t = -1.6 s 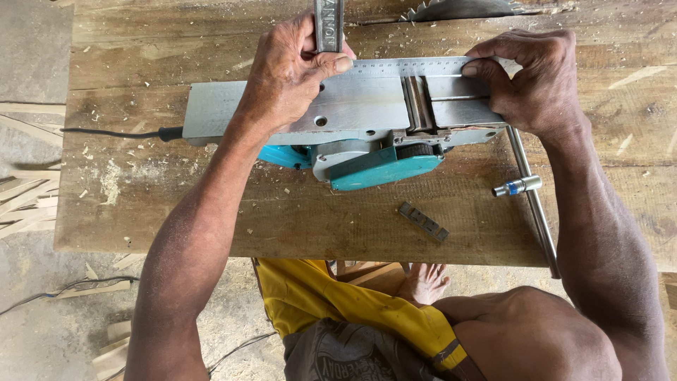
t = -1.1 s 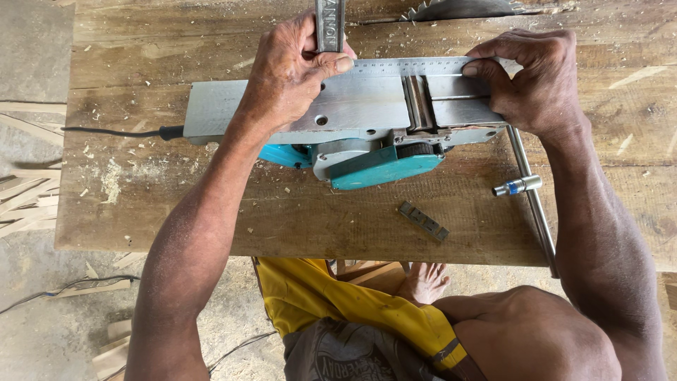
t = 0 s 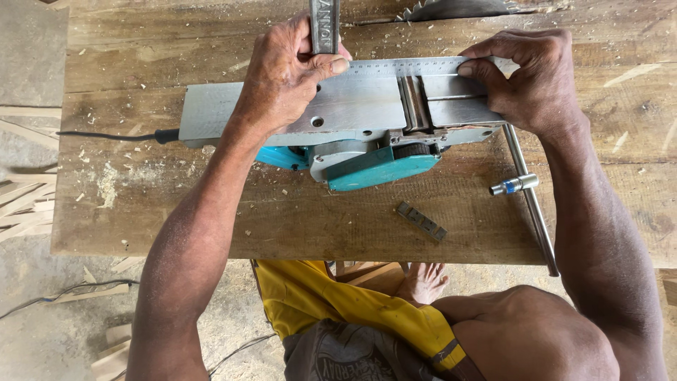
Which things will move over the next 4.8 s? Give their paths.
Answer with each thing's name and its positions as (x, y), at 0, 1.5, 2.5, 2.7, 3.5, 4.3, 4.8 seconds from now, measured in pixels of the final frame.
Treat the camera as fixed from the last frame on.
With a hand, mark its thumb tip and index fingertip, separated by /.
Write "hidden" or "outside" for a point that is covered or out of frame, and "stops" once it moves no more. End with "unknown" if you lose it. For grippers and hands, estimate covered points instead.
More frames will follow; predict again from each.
right hand: (471, 62)/(468, 60) (413, 179)/(422, 153) (413, 178)/(417, 154) (414, 178)/(417, 155) (469, 65)/(467, 61) (472, 64)/(467, 63) (475, 59)/(475, 46)

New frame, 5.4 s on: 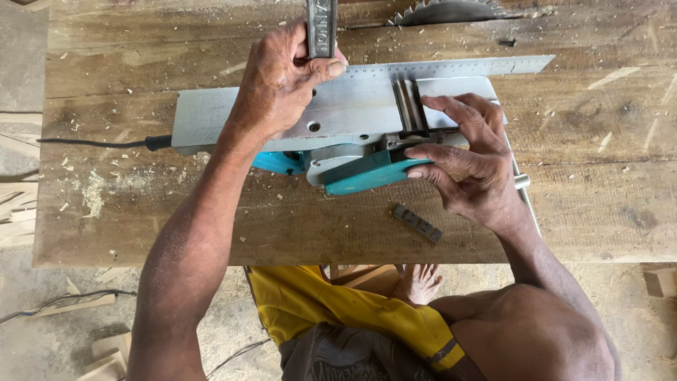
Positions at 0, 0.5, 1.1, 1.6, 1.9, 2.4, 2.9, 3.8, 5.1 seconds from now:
metal try square: (376, 72) (372, 72) (372, 73) (371, 73) (373, 85) (377, 110) stops
left hand: (339, 67)/(335, 53) (336, 69)/(333, 56) (336, 69)/(334, 57) (335, 69)/(332, 56) (332, 76)/(327, 66) (337, 108)/(333, 96) stops

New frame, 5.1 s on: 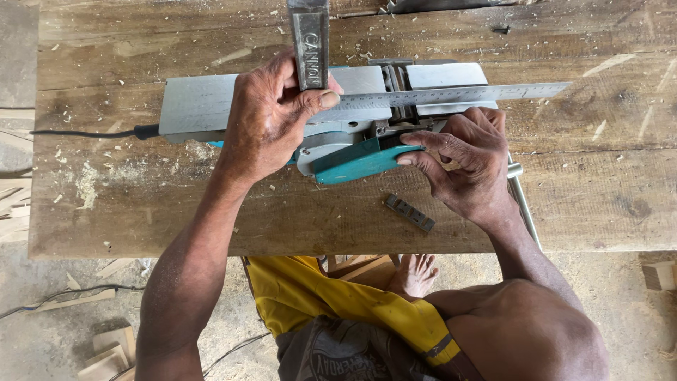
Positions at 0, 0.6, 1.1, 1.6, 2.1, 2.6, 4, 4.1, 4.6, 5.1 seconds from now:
metal try square: (372, 101) (371, 100) (373, 104) (376, 102) (377, 101) (378, 102) (377, 101) (378, 102) (377, 97) (371, 65)
left hand: (331, 96)/(327, 82) (329, 95)/(327, 83) (330, 91)/(330, 76) (333, 95)/(332, 80) (333, 95)/(331, 79) (337, 96)/(332, 81) (339, 96)/(336, 78) (338, 97)/(335, 79) (337, 86)/(331, 73) (333, 57)/(327, 43)
right hand: (401, 165)/(407, 141) (402, 165)/(403, 141) (465, 95)/(467, 86) (465, 92)/(462, 90) (465, 93)/(462, 90) (462, 97)/(464, 84) (410, 162)/(412, 141) stops

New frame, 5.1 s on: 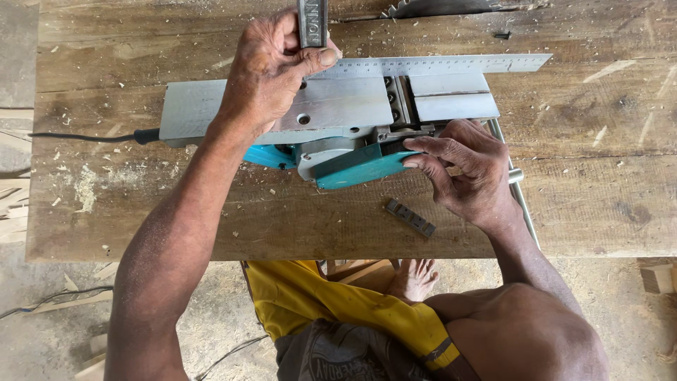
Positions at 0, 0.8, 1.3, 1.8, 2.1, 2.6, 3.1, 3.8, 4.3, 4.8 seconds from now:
right hand: (407, 165)/(410, 146) (408, 166)/(409, 146) (408, 167)/(406, 146) (409, 165)/(408, 145) (437, 132)/(431, 120) (464, 58)/(457, 62) (469, 57)/(458, 64) (404, 178)/(406, 153) (400, 176)/(407, 151) (398, 177)/(404, 150)

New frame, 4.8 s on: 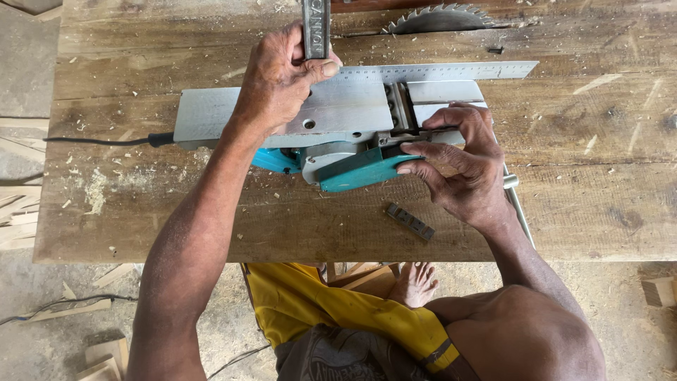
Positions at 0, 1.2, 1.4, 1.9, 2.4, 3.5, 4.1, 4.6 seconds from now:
metal try square: (369, 74) (370, 108) (374, 107) (374, 108) (374, 108) (373, 108) (352, 81) hidden
T-handle socket wrench: (510, 182) (510, 182) (510, 182) (510, 182) (510, 182) (510, 182) (499, 183) (493, 184)
electric planer's cutter drum: (401, 107) (399, 102) (399, 102) (399, 102) (400, 102) (399, 102) (376, 103) (376, 103)
left hand: (334, 68)/(329, 55) (335, 101)/(330, 88) (337, 101)/(332, 89) (338, 102)/(334, 89) (337, 102)/(333, 91) (337, 104)/(333, 91) (301, 78)/(293, 76) (94, 124)/(98, 122)
right hand: (399, 176)/(404, 150) (400, 169)/(406, 146) (401, 168)/(406, 146) (402, 170)/(408, 147) (401, 171)/(403, 148) (401, 171)/(401, 147) (446, 144)/(443, 135) (471, 182)/(488, 171)

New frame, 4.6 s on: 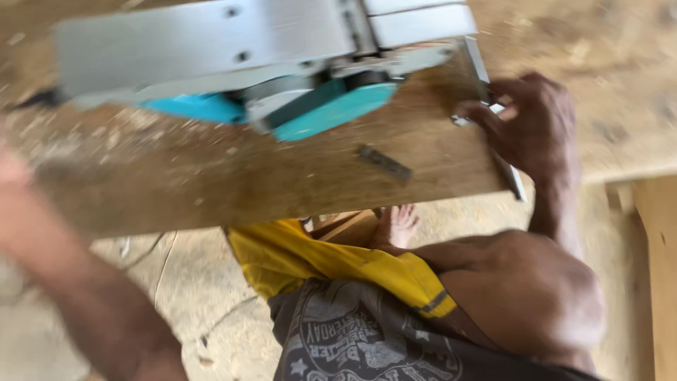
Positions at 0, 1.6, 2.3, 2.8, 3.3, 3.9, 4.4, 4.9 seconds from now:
metal try square: hidden (134, 213) (177, 173) (162, 178) stops
T-handle socket wrench: (492, 110) hidden outside outside outside outside outside outside
electric planer's cutter drum: (358, 23) (358, 23) (358, 23) (358, 23) outside (370, 5) stops
left hand: outside (53, 234)/(61, 239) (76, 166)/(81, 172) (358, 116)/(354, 95) (374, 93)/(382, 65) (377, 94)/(392, 64) (383, 97)/(395, 66) (389, 100)/(397, 71)

